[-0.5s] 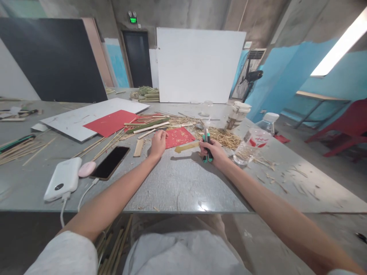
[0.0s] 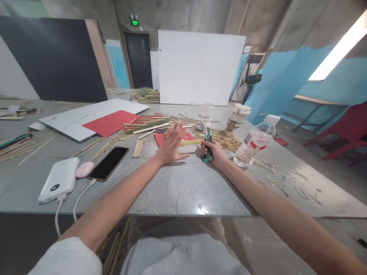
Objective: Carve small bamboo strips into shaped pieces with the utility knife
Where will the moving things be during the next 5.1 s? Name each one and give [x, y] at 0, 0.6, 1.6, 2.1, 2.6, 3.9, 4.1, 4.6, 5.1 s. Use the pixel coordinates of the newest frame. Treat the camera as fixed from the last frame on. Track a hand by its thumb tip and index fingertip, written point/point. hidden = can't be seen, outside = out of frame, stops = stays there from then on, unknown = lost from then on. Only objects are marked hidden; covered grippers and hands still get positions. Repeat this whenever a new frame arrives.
green and black utility knife: [208, 142] hidden [198, 125] [196, 126] [197, 126] [190, 162] [190, 162] [191, 157] [195, 151]
short yellow-green bamboo strip: [191, 142] [186, 136] [184, 133] [183, 133] [183, 134] [178, 174] stops
left hand: [190, 156]/[189, 130] [181, 140]/[181, 136] [181, 135]/[179, 133] [182, 135]/[178, 134] [183, 135]/[179, 134] [179, 159]/[180, 160] [175, 158]/[178, 159] [177, 163]/[179, 160] [184, 176]/[180, 161]

